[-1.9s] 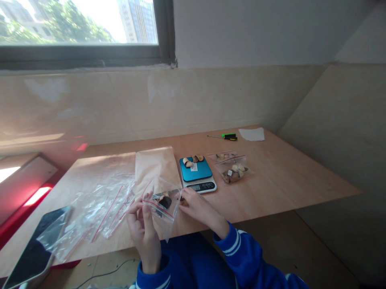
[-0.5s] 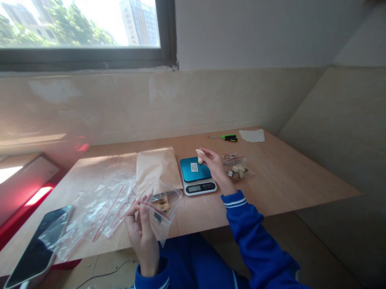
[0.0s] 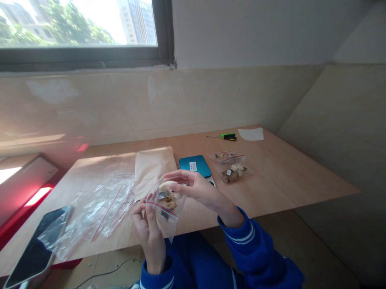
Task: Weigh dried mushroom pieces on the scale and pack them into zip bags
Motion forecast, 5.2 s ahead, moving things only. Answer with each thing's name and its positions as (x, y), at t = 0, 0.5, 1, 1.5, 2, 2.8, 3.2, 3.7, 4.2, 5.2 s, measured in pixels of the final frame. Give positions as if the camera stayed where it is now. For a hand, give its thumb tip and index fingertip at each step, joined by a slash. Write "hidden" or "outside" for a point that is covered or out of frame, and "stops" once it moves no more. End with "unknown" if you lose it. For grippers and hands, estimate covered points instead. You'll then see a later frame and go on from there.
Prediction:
clear zip bag being filled with mushrooms: (166, 208) (171, 214) (190, 208) (193, 208) (189, 218) (189, 223) (188, 223) (186, 224) (184, 224) (183, 220)
handful of pale dried mushroom pieces: (169, 187) (169, 218) hidden hidden hidden hidden hidden hidden hidden hidden
left hand: (149, 206)/(150, 205) (150, 202)/(158, 197) (162, 205)/(176, 197) (166, 202)/(168, 202) (155, 207)/(159, 208) (176, 211)/(174, 209) (178, 211)/(178, 211) (172, 213)/(172, 211) stops
right hand: (169, 185)/(164, 178) (182, 188)/(174, 180) (206, 172)/(203, 181) (221, 176)/(212, 192) (218, 180)/(211, 195) (185, 203)/(188, 212) (181, 205)/(185, 212) (179, 208)/(182, 211) (179, 209)/(181, 211) (185, 203)/(188, 208)

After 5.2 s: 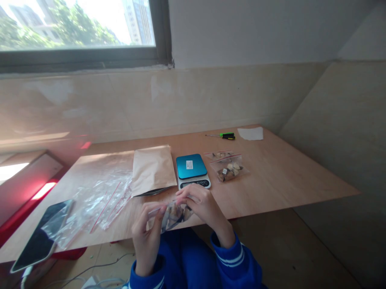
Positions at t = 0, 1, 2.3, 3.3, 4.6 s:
clear zip bag being filled with mushrooms: (174, 214) (171, 214) (165, 216) (215, 176) (228, 172)
left hand: (162, 209)/(164, 207) (162, 208)/(160, 205) (132, 211)/(144, 216) (129, 209)/(141, 210) (146, 190)/(149, 183)
right hand: (176, 198)/(179, 204) (179, 196)/(179, 202) (188, 195)/(184, 197) (234, 165)/(230, 167) (203, 181)/(193, 181)

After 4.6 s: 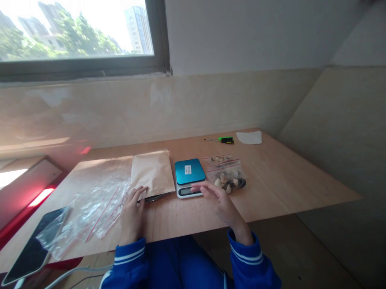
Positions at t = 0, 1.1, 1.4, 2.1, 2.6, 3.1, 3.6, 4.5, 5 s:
kraft paper pouch: (152, 174) (156, 186) (155, 185) (155, 181) (156, 176) (154, 178) (152, 182) stops
handful of brown dried mushroom pieces: hidden hidden hidden hidden (163, 196) (199, 166) (186, 170) stops
left hand: (143, 197)/(147, 189) (152, 212)/(155, 206) (150, 211)/(152, 205) (150, 197)/(150, 193) (151, 185)/(149, 182) (150, 195)/(148, 192) (145, 204)/(144, 202) (143, 205)/(141, 202) (141, 206)/(140, 203)

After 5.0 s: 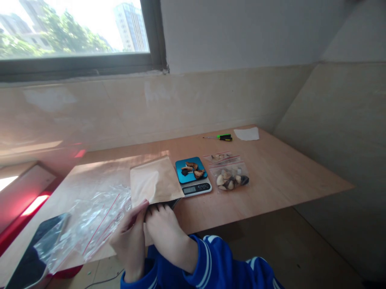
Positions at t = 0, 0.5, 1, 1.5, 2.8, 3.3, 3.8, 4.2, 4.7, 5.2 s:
kraft paper pouch: (155, 181) (154, 183) (153, 185) stops
oval dried mushroom slice: hidden hidden (165, 224) (186, 178) stops
left hand: (145, 207)/(144, 204) (143, 209)/(143, 207) (140, 211)/(140, 209) (137, 214)/(136, 212) (144, 213)/(145, 213) (143, 213)/(146, 214) (142, 213)/(144, 213) (142, 214)/(145, 213) (142, 215)/(144, 214) (140, 213)/(141, 213)
right hand: (146, 219)/(142, 213) (153, 203)/(144, 200) (166, 228)/(163, 226) (186, 178)/(184, 174) (149, 207)/(141, 201) unknown

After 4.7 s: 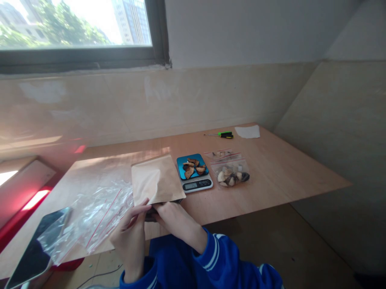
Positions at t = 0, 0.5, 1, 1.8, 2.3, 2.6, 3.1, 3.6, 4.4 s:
brown and black dried mushroom piece: hidden hidden hidden hidden hidden hidden hidden (193, 159) (201, 185)
right hand: (154, 213)/(147, 207) (187, 171)/(183, 164) (184, 158)/(180, 158) (184, 168)/(184, 164) (182, 167)/(180, 168) (184, 167)/(178, 164) (184, 165)/(183, 166) (187, 152)/(187, 154) (200, 172)/(199, 174)

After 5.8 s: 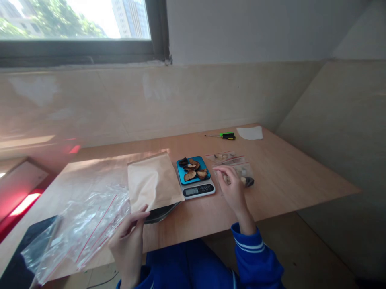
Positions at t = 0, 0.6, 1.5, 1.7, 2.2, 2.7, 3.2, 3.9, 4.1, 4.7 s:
kraft paper pouch: (154, 184) (153, 183) (153, 185) (153, 185) (153, 185) (153, 185) (153, 185) (155, 172) (152, 172) (154, 179)
empty clear zip bags with red seals: (78, 230) (78, 230) (80, 227) (81, 229) (82, 237) (78, 241) (74, 247) stops
oval dried mushroom slice: (190, 175) (190, 175) (190, 175) (190, 175) (191, 187) (192, 234) (204, 224) (189, 174) stops
left hand: (145, 214)/(146, 215) (146, 215)/(146, 211) (110, 219)/(107, 224) (106, 219)/(102, 224) (114, 218)/(108, 223) (126, 214)/(122, 215) (149, 215)/(147, 202) (142, 179)/(143, 175) (138, 167)/(137, 166) (140, 176)/(138, 175)
right hand: (219, 171)/(213, 171) (224, 175)/(218, 174) (212, 181)/(206, 179) (191, 185)/(190, 174) (188, 191)/(186, 191) (196, 235)/(189, 237) (211, 223)/(199, 224) (190, 174)/(186, 174) (190, 180)/(186, 178) (182, 163)/(182, 159)

